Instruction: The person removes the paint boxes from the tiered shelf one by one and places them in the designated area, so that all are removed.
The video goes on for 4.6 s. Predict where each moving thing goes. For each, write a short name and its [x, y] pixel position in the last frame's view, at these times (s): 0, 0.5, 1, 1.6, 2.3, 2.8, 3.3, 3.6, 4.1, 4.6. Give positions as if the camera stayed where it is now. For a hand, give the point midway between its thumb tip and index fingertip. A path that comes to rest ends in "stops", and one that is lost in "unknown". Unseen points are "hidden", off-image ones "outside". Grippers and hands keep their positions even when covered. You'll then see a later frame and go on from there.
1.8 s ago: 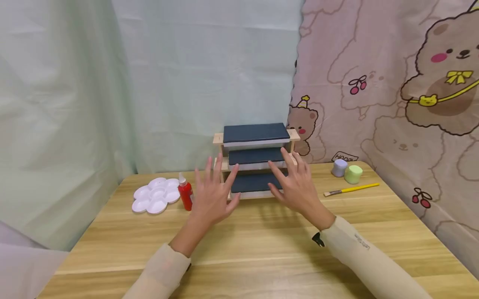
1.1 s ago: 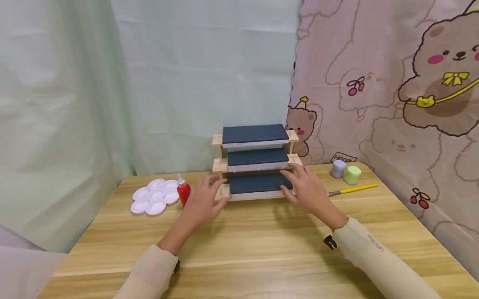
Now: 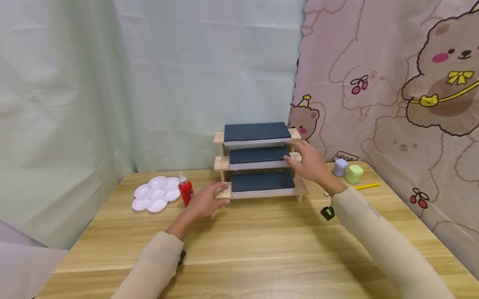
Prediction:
right hand: [277, 150] [276, 141] [275, 140] [276, 137] [276, 136] [275, 134] [274, 135] [273, 134] [272, 139] [271, 142]

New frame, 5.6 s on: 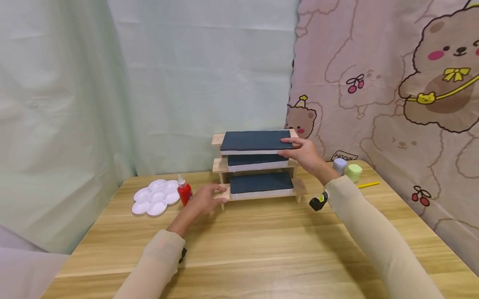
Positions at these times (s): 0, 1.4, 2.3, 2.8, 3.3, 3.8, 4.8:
flat paint box with dark blue lid: [257, 141] [269, 155] [281, 169] [289, 174] [298, 181] [306, 188] [319, 200]
right hand: [272, 147] [291, 161] [304, 174] [313, 182] [323, 187] [333, 195] [346, 206]

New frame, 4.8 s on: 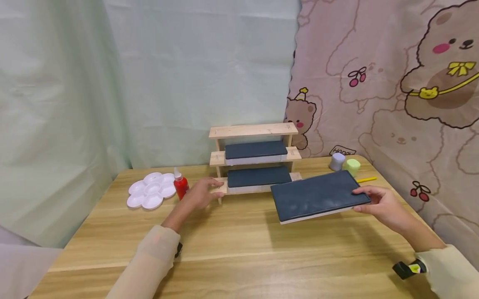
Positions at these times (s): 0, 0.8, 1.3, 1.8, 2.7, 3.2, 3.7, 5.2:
flat paint box with dark blue lid: [319, 196] [324, 203] [328, 205] [333, 205] [337, 206] [338, 207] [337, 208] [337, 212]
right hand: [346, 202] [351, 207] [353, 210] [357, 211] [361, 211] [362, 213] [361, 214] [362, 222]

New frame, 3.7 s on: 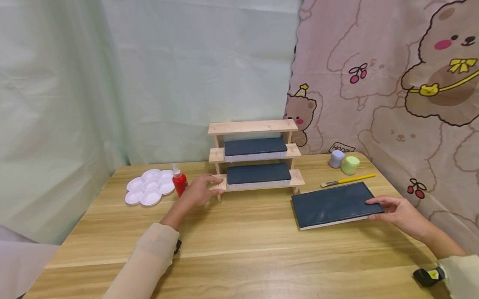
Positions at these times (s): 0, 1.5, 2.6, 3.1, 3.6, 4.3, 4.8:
right hand: [360, 211] [361, 218] [362, 218] [363, 217] [362, 211] [353, 197] [343, 191]

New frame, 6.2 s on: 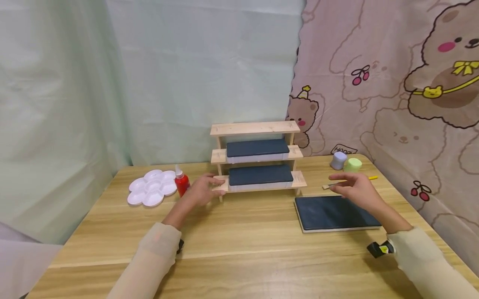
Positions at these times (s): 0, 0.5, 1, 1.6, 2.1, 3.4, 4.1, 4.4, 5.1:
right hand: [322, 183] [322, 180] [316, 175] [309, 167] [302, 162] [287, 156] [281, 154] [278, 151] [272, 150]

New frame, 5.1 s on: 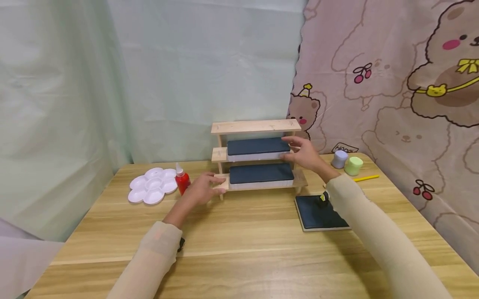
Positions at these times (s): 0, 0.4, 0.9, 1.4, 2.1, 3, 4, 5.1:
flat paint box with dark blue lid: [258, 147] [258, 147] [259, 148] [260, 148] [259, 148] [260, 148] [262, 148] [263, 157]
right hand: [273, 148] [270, 149] [271, 152] [269, 152] [270, 151] [270, 151] [273, 150] [278, 159]

